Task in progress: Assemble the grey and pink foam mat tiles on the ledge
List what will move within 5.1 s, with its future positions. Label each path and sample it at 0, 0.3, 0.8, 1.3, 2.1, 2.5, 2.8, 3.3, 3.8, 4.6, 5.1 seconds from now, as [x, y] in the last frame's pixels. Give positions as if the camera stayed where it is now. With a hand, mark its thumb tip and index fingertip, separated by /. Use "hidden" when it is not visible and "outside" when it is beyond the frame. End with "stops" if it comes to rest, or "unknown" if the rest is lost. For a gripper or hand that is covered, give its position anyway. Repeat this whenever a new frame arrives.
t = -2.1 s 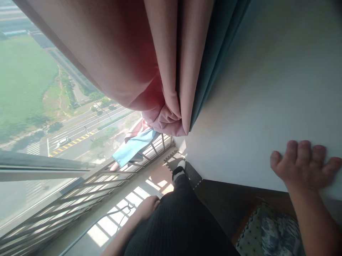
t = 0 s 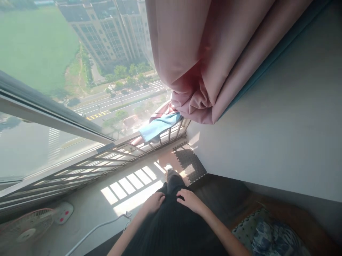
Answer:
left hand: [165, 197]/[166, 199] [161, 195]/[162, 199] [160, 199]/[161, 204] [163, 193]/[164, 198] [160, 197]/[162, 202] [164, 201]/[165, 206] [170, 204]/[171, 206] [196, 213]/[195, 208] [205, 226]/[203, 223] [194, 206]/[190, 197] [200, 190]/[192, 181]
right hand: [177, 200]/[174, 198] [174, 201]/[173, 198] [176, 205]/[175, 202] [186, 199]/[185, 200] [184, 191]/[182, 194] [186, 205]/[184, 203] [181, 203]/[180, 202] [188, 202]/[186, 203] [201, 216]/[200, 219] [200, 205]/[191, 200] [194, 195]/[186, 186]

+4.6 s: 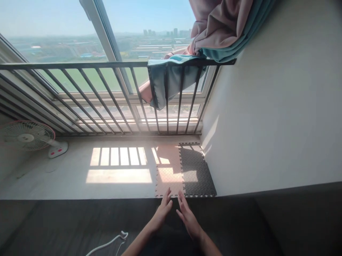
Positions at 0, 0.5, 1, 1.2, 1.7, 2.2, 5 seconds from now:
left hand: [173, 201]/[174, 192] [193, 181]/[185, 167] [176, 170]/[176, 164] [174, 173]/[171, 164] [179, 186]/[178, 168] [181, 185]/[179, 169] [167, 142]/[163, 141]
right hand: [183, 202]/[174, 194] [180, 176]/[174, 168] [177, 170]/[175, 163] [176, 172]/[178, 163] [179, 187]/[177, 169] [181, 187]/[179, 170] [182, 171]/[189, 164]

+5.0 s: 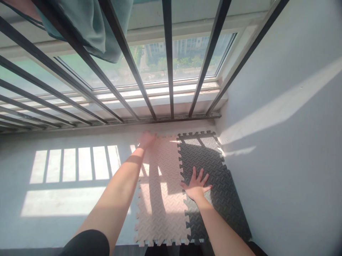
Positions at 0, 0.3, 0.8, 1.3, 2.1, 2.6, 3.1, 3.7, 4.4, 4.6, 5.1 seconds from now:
pink foam mat tile: [160, 155] [160, 155] [161, 156] [160, 154] [160, 156] [150, 157] [76, 175] [94, 175] [90, 175] stops
left hand: [156, 134]/[149, 132] [175, 143]/[168, 136] [175, 143]/[170, 140] [174, 143]/[172, 140] [172, 145]/[171, 139] [154, 143]/[151, 142] [96, 160]/[93, 156] [102, 160]/[100, 148] [172, 187]/[171, 179] [177, 187]/[174, 178] [178, 187]/[177, 180]
right hand: [183, 182]/[195, 168] [183, 182]/[195, 168] [183, 182]/[195, 169] [180, 174]/[184, 151] [177, 185]/[190, 165] [178, 182]/[190, 164] [179, 184]/[191, 164] [180, 184]/[191, 164] [196, 202]/[196, 177] [197, 203]/[192, 175] [197, 203]/[191, 174]

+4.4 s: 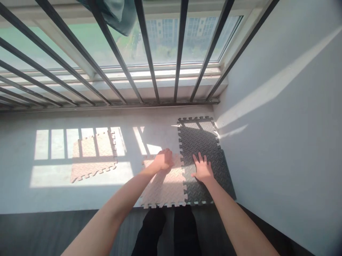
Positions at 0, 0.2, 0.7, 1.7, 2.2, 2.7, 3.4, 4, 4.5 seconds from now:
pink foam mat tile: [164, 180] [163, 179] [162, 180] [113, 160] [100, 156] [88, 152] [92, 154] stops
left hand: [172, 163]/[171, 157] [176, 164]/[174, 156] [177, 163]/[177, 158] [87, 151]/[86, 155] unknown
right hand: [192, 175]/[193, 155] [193, 175]/[190, 153] [193, 176]/[189, 153] [194, 173]/[192, 152] [195, 171]/[194, 152] [194, 172]/[193, 152] [201, 176]/[213, 164] [199, 180]/[211, 164] [199, 178]/[211, 164]

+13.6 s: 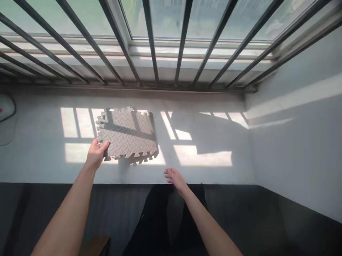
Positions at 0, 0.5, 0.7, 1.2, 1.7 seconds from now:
grey foam mat tile: [126, 133] [220, 155] [232, 160] [229, 160] [235, 161]
left hand: [114, 142]/[109, 139] [204, 162]/[199, 157] [215, 168]/[211, 164] [217, 171]/[207, 164] [219, 172]/[209, 163]
right hand: [166, 169]/[166, 172] [231, 177]/[230, 177] [244, 179]/[245, 182] [239, 180]/[240, 188] [251, 181]/[255, 178]

